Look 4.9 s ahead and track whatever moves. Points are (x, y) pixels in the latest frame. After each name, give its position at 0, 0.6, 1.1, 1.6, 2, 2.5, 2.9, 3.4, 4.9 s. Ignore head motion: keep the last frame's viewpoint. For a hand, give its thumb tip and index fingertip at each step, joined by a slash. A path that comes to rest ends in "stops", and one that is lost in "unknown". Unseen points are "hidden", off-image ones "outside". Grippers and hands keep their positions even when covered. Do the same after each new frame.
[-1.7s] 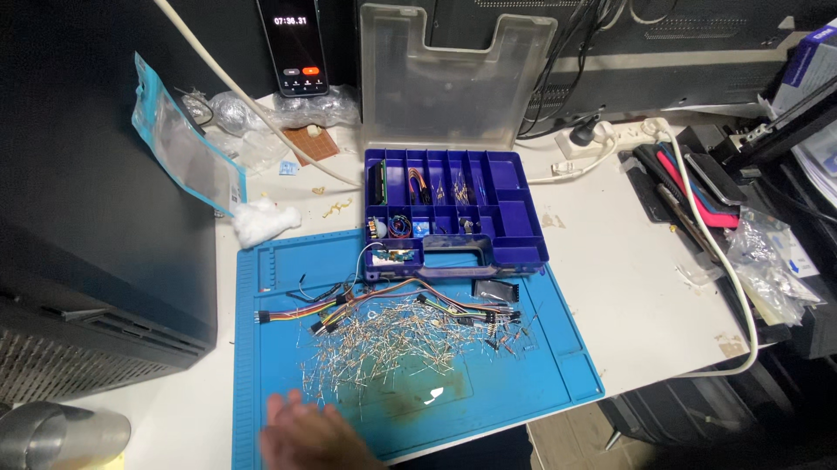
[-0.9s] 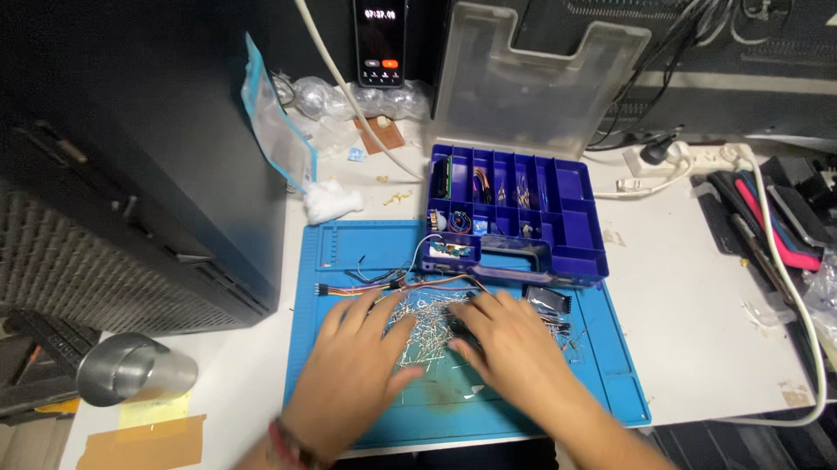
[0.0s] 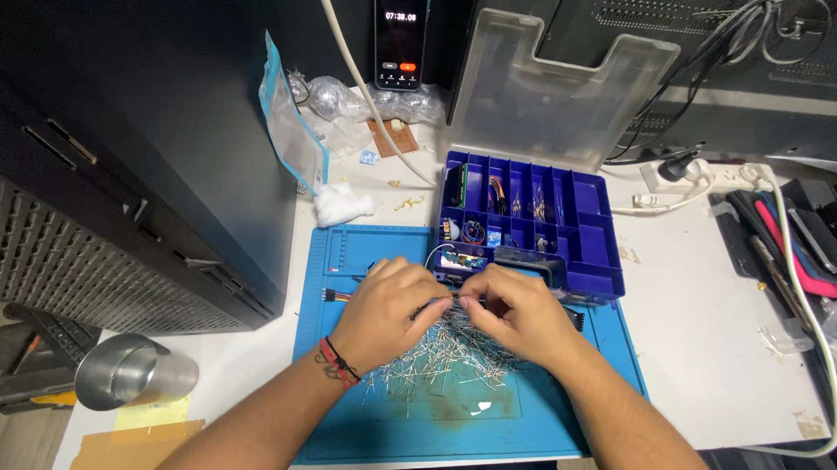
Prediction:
left hand: (448, 302)/(448, 298) (447, 294)/(450, 291) (448, 298)/(453, 296) (449, 299)/(451, 296) (439, 287)/(443, 282) (446, 293)/(451, 292) (444, 294)/(451, 291) (448, 298)/(451, 290) (449, 300)/(446, 296)
right hand: (467, 303)/(464, 300) (457, 295)/(459, 291) (464, 293)/(460, 291) (464, 293)/(464, 297) (483, 285)/(486, 275) (463, 293)/(460, 294) (461, 293)/(460, 293) (468, 291)/(465, 293) (450, 304)/(454, 298)

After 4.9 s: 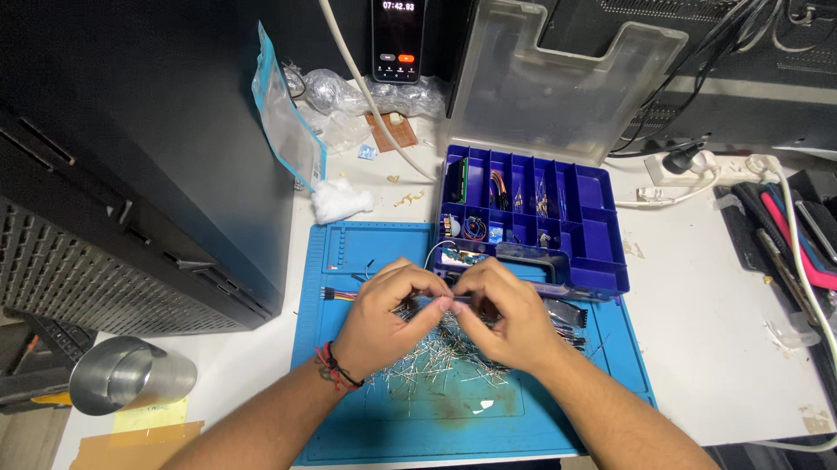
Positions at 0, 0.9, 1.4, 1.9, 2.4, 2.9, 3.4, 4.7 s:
small wire-lead component: (454, 299) (457, 291) (456, 290) (455, 293) (454, 293) (453, 291) (490, 259) hidden
left hand: (449, 299)/(447, 295) (447, 292)/(455, 288) (447, 291)/(449, 286) (447, 288)/(447, 287) (444, 288)/(450, 282) (440, 286)/(444, 281) (441, 285)/(437, 262) (440, 320)/(431, 320)
right hand: (451, 303)/(454, 296) (461, 294)/(466, 273) (459, 292)/(460, 286) (463, 288)/(460, 292) (460, 290)/(459, 292) (463, 285)/(462, 290) (502, 252)/(501, 256) (507, 251)/(539, 292)

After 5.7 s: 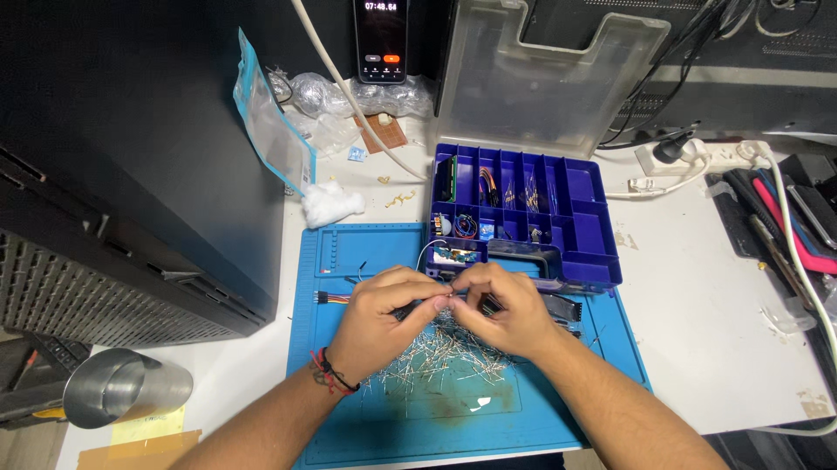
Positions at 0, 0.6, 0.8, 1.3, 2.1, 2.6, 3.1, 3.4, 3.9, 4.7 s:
left hand: (441, 296)/(455, 290) (435, 293)/(441, 287) (436, 296)/(444, 293) (431, 290)/(434, 291) (431, 293)/(437, 289) (429, 290)/(432, 289) (435, 295)/(442, 291) (435, 290)/(442, 283) (433, 290)/(443, 282) (427, 286)/(437, 281)
right hand: (449, 299)/(454, 288) (448, 291)/(451, 289) (451, 286)/(450, 289) (468, 280)/(464, 287) (453, 291)/(456, 293) (454, 290)/(457, 293) (444, 295)/(448, 291) (448, 295)/(450, 287) (461, 276)/(456, 279) (454, 284)/(451, 289)

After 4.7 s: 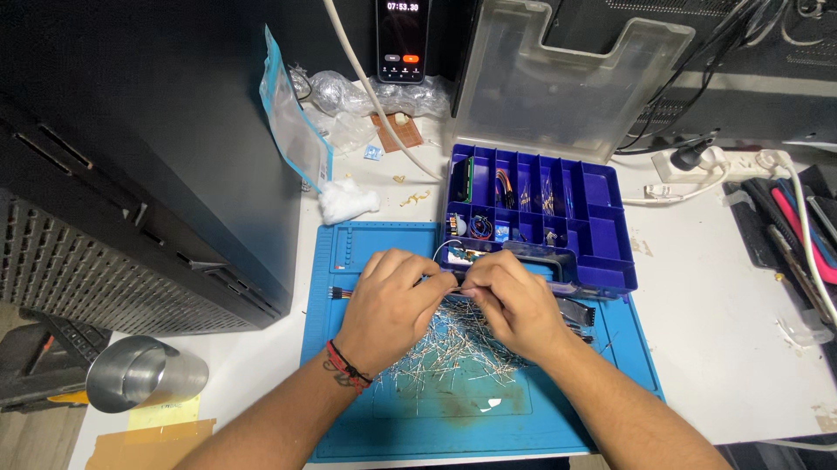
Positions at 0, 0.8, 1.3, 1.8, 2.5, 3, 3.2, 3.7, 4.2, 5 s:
small wire-lead component: (460, 289) (459, 288) (479, 266) (550, 200) hidden hidden hidden hidden hidden hidden
left hand: (444, 285)/(453, 281) (447, 287)/(456, 283) (450, 287)/(450, 262) (445, 285)/(447, 278) (448, 330)/(452, 314) (449, 327)/(440, 319) (448, 327)/(439, 319) (457, 300)/(459, 293) stops
right hand: (470, 284)/(467, 288) (464, 287)/(462, 284) (487, 265)/(485, 266) (555, 204)/(557, 195) (530, 237)/(526, 218) (488, 317)/(491, 309) (485, 326)/(486, 316) (467, 307)/(465, 302) (467, 298)/(466, 298) (468, 295)/(466, 297)

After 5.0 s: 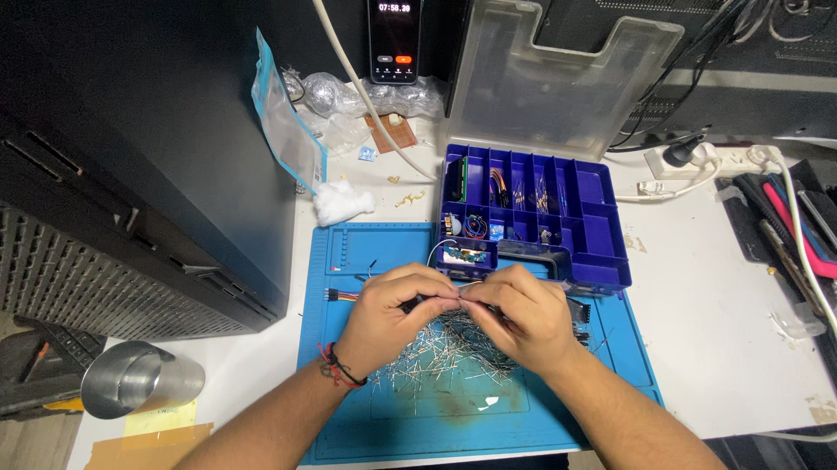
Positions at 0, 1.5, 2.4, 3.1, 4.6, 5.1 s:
left hand: (454, 298)/(459, 294) (463, 353)/(470, 329) (458, 340)/(450, 342) (456, 294)/(457, 286) (457, 303)/(463, 299) (458, 300)/(464, 294)
right hand: (463, 294)/(461, 296) (526, 230)/(535, 203) (493, 265)/(490, 251) (454, 324)/(466, 293) (466, 292)/(465, 293) (465, 296)/(467, 293)

